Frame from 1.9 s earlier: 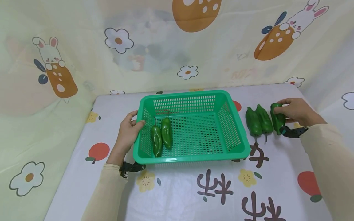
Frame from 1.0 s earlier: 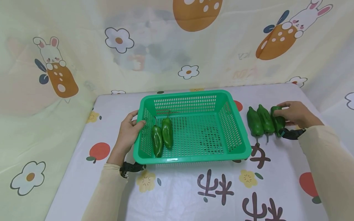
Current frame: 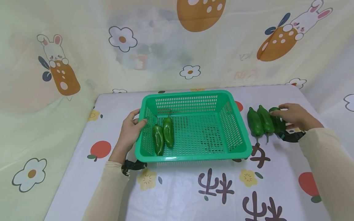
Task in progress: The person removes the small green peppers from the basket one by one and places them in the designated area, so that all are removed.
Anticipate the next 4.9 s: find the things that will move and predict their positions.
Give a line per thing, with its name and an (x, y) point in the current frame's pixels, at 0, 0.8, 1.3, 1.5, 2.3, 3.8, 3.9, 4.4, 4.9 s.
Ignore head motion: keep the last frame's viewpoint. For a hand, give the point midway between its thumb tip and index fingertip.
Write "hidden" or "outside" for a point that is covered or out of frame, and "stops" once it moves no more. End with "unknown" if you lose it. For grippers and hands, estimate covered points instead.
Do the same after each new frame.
small green pepper: (169, 132) (169, 132) (169, 132) (169, 132) (169, 132) (170, 134) (171, 134) (171, 132) (177, 129)
right hand: (279, 110) (253, 87) (200, 98) (189, 104) (174, 118) (172, 124) (173, 124) (174, 122) (181, 118)

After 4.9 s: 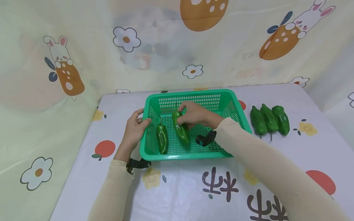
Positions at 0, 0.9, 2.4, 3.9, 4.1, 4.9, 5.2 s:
small green pepper: (181, 128) (202, 128) (249, 131) (278, 156) (278, 159) (280, 165) (282, 166)
right hand: (184, 118) (205, 116) (247, 116) (274, 142) (275, 144) (275, 150) (277, 149)

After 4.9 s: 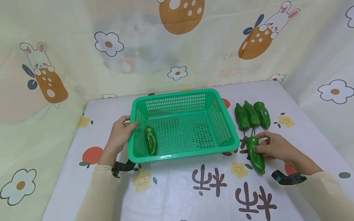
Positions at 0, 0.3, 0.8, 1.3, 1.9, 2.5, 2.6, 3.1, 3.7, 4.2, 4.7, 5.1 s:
small green pepper: (256, 154) (257, 155) (246, 144) stops
small green pepper: (150, 141) (150, 141) (150, 141) (150, 141) (150, 141) (150, 141) (150, 141) (152, 141) (152, 141) (151, 141) (157, 133) (167, 127)
right hand: (258, 143) (259, 142) (257, 124) (211, 107) (166, 113) (159, 120) (158, 122) (155, 131) (154, 133) (153, 130) (159, 122) (169, 116)

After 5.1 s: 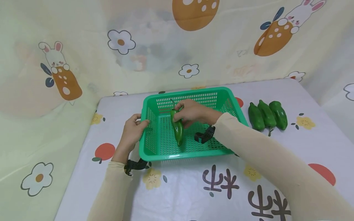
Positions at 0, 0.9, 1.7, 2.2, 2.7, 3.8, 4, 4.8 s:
small green pepper: (177, 126) (196, 123) (217, 124) (230, 125) (242, 127) (273, 139) (278, 143) (287, 152)
right hand: (180, 115) (199, 110) (220, 109) (232, 111) (244, 112) (276, 123) (280, 126) (287, 136)

